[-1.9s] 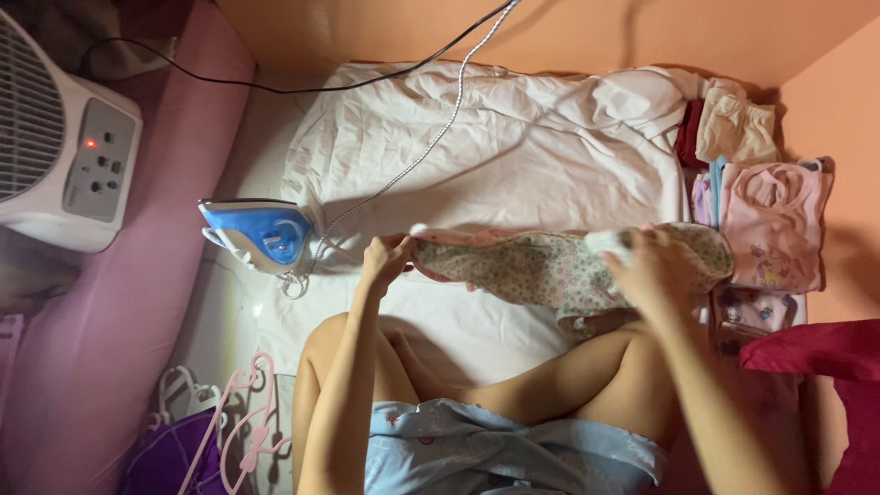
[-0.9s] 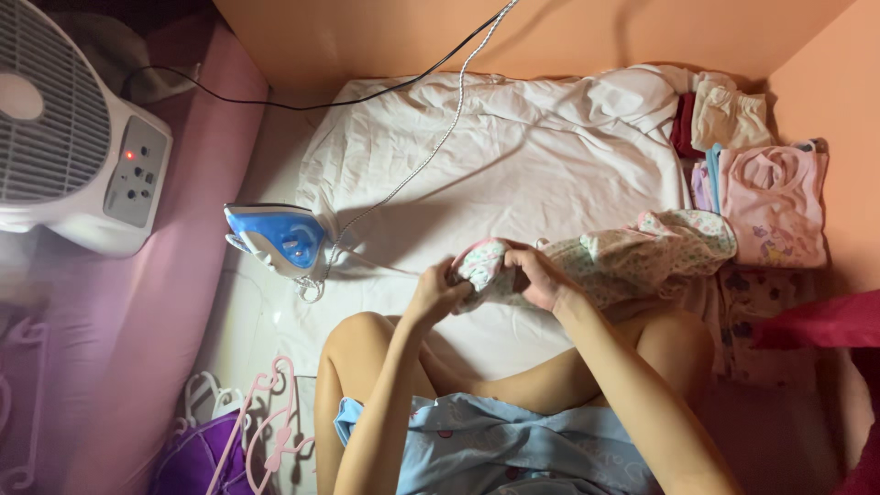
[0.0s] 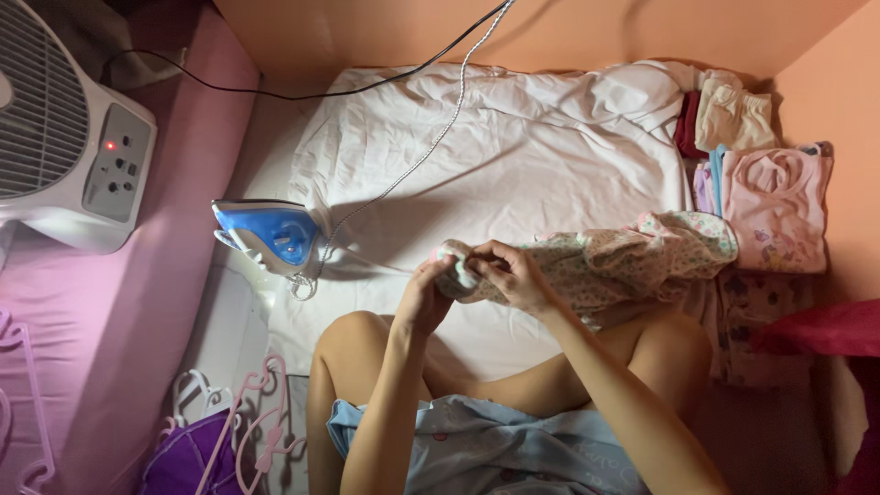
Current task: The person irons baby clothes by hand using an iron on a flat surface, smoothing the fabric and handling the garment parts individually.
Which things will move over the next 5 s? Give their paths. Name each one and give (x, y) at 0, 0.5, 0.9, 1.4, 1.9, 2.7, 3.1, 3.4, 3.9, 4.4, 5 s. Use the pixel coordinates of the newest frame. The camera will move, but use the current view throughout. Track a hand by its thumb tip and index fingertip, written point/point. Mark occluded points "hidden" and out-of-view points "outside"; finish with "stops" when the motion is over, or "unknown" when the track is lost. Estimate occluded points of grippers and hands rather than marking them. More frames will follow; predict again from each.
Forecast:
floral baby onesie with pink trim: (598, 264) (596, 262) (598, 265) (593, 272) (572, 279) (588, 274) (590, 274) (590, 274) (594, 273) (567, 274) (559, 256)
left hand: (445, 259)/(460, 254) (429, 253)/(452, 245) (443, 262)/(447, 266) outside outside outside outside outside (19, 284)/outside (393, 241)/(394, 219) (309, 236)/(317, 238)
right hand: (475, 267)/(469, 262) (477, 266)/(473, 265) (490, 249)/(498, 250) (475, 261)/(472, 256) (453, 270)/(449, 266) (469, 271)/(466, 267) (469, 270)/(467, 266) (469, 271)/(471, 258) (467, 270)/(467, 268) (524, 231)/(518, 209) (723, 185)/(717, 181)

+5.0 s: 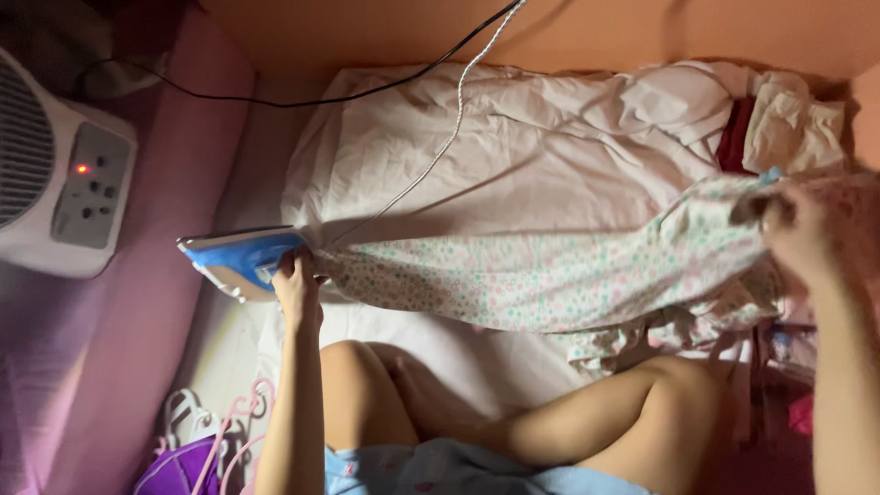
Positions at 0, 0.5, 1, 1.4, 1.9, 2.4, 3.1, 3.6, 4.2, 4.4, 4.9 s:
floral baby onesie with pink trim: (571, 282) (557, 265) (558, 271) (570, 266) (567, 263) (578, 275) (566, 258) (569, 260) (542, 248) (548, 250) (555, 253)
blue and white clothes iron: (247, 263) (247, 263) (247, 263) (247, 263) (247, 263) (247, 263) (247, 263) (247, 263) (247, 263) (247, 263) (283, 202)
left hand: (301, 249)/(310, 251) (310, 245)/(319, 249) (345, 259)/(338, 264) (377, 251)/(373, 250) (372, 262)/(367, 252) (350, 265)/(349, 257) (365, 230)/(363, 231) (364, 243)/(360, 241) (353, 278)/(347, 279) (286, 301)/(217, 309) (291, 208)/(253, 175)
right hand: (767, 207)/(760, 201) (631, 190)/(651, 189) (633, 190)/(675, 187) (665, 173)/(677, 175) (684, 160)/(691, 164) (765, 210)/(764, 213) (615, 187)/(639, 168) (397, 248)/(408, 236) (386, 227)/(395, 213) (365, 207)/(377, 190) (413, 245)/(415, 227)

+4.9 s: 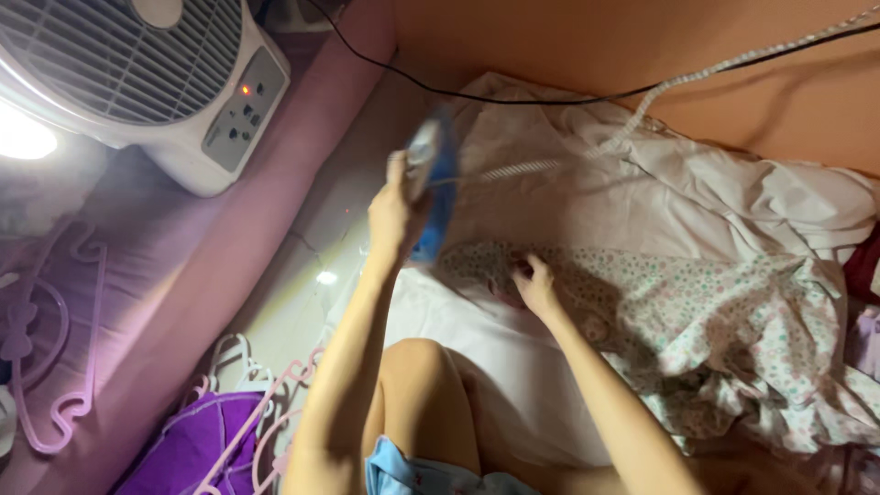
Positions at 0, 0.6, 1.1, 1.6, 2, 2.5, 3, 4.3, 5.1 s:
floral baby onesie with pink trim: (674, 327) (702, 337) (699, 334) (699, 329) (681, 331) (675, 330) (686, 337) (677, 330) (659, 347)
blue and white clothes iron: (429, 190) (469, 265) (452, 266) (452, 266) (406, 214) (396, 208) (398, 201) (426, 200) (550, 267)
left hand: (427, 196)/(406, 153) (481, 248)/(493, 217) (475, 263)/(471, 235) (461, 277)/(466, 251) (432, 211)/(432, 173) (411, 204)/(403, 157) (411, 198)/(399, 148) (441, 210)/(445, 162) (561, 286)/(581, 257)
right hand: (510, 265)/(514, 248) (528, 295)/(536, 278) (539, 294)/(548, 291) (550, 296)/(556, 292) (523, 282)/(531, 271) (486, 275)/(503, 252) (454, 289)/(454, 281) (518, 234)/(516, 208) (843, 330)/(856, 334)

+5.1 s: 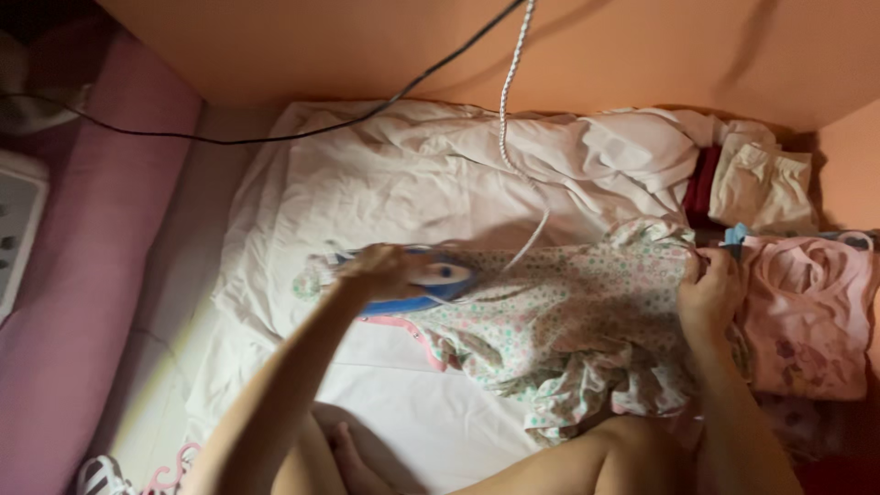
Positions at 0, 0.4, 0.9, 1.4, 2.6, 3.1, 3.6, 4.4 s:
floral baby onesie with pink trim: (557, 316) (547, 319) (566, 331) (555, 322) (555, 314) (538, 309) (545, 302) (545, 293)
blue and white clothes iron: (406, 281) (544, 283) (402, 290) (541, 280) (373, 290) (623, 277) (320, 294) (183, 275)
left hand: (421, 297)/(435, 260) (569, 279)/(575, 259) (416, 298)/(427, 263) (573, 290)/(588, 256) (395, 296)/(396, 254) (651, 281)/(667, 263) (352, 287)/(339, 254) (200, 281)/(161, 299)
right hand: (689, 255)/(700, 256) (698, 262)/(707, 258) (692, 262)/(717, 262) (709, 295)/(722, 294) (703, 318)/(712, 315) (717, 317)/(722, 320) (646, 291)/(669, 278) (432, 268)/(447, 240)

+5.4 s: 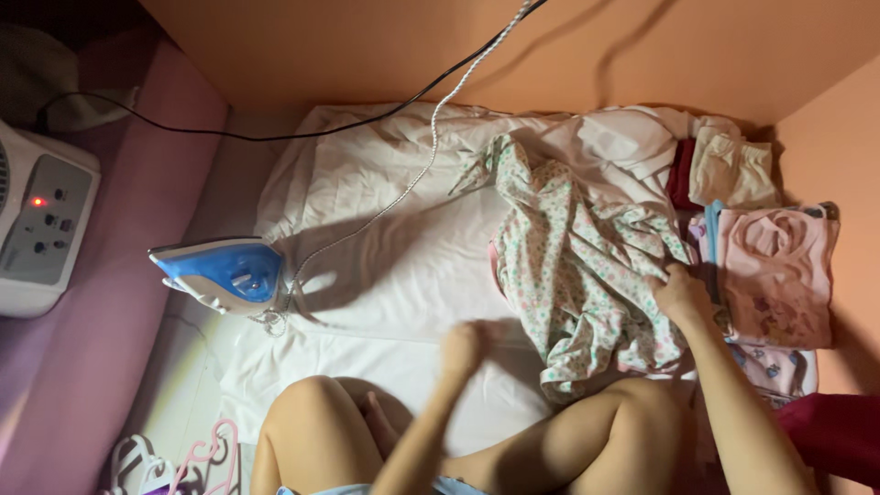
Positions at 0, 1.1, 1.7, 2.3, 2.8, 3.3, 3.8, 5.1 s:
floral baby onesie with pink trim: (584, 268) (558, 288) (555, 291) (524, 289) (535, 283) stops
blue and white clothes iron: (227, 274) (227, 274) (227, 274) (227, 274) (227, 274) (312, 217) (433, 267) (391, 246)
left hand: (490, 331)/(488, 332) (460, 275)/(457, 282) (451, 250)/(458, 251) (398, 272)/(388, 270) (254, 307)/(163, 323) (299, 224)/(280, 211) (439, 238)/(431, 228) (388, 187)/(363, 179)
right hand: (645, 277)/(669, 269) (660, 285)/(680, 280) (666, 301)/(686, 283) (513, 262)/(508, 242) (422, 273)/(430, 241) (535, 278)/(548, 248) (544, 296)/(556, 263) (546, 306)/(557, 274)

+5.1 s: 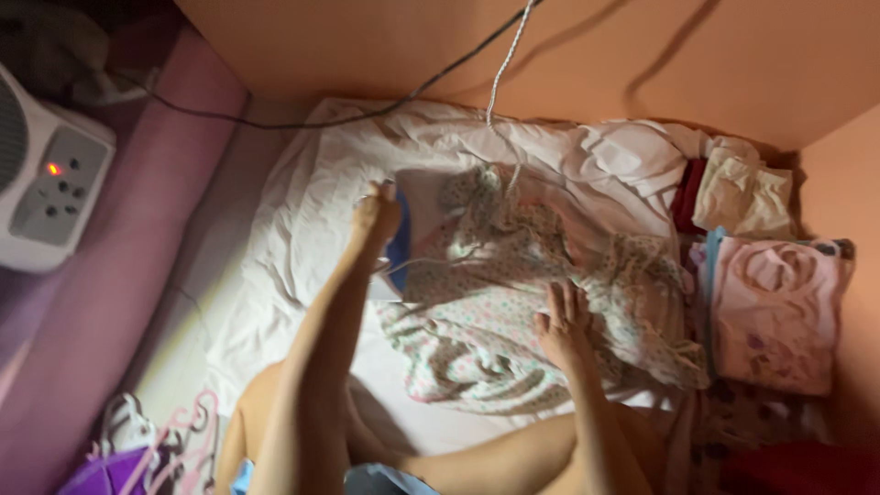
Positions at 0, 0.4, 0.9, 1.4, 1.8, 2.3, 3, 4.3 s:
floral baby onesie with pink trim: (529, 296) (529, 296) (506, 299) (518, 294) (533, 298) (553, 305) (559, 313) (542, 304)
blue and white clothes iron: (389, 241) (262, 200) (340, 238) (448, 245) (439, 244) (469, 276) (485, 275) (269, 238)
left hand: (389, 183)/(366, 173) (260, 192)/(238, 171) (344, 238)/(348, 205) (471, 250)/(492, 239) (457, 254)/(467, 239) (497, 290)/(501, 274) (509, 296)/(522, 272) (270, 231)/(254, 201)
right hand: (537, 315)/(552, 284) (417, 266)/(430, 238) (537, 249)/(554, 219) (553, 200)/(570, 177) (652, 335)/(681, 328) (667, 342)/(696, 347) (686, 364)/(711, 367) (462, 260)/(472, 236)

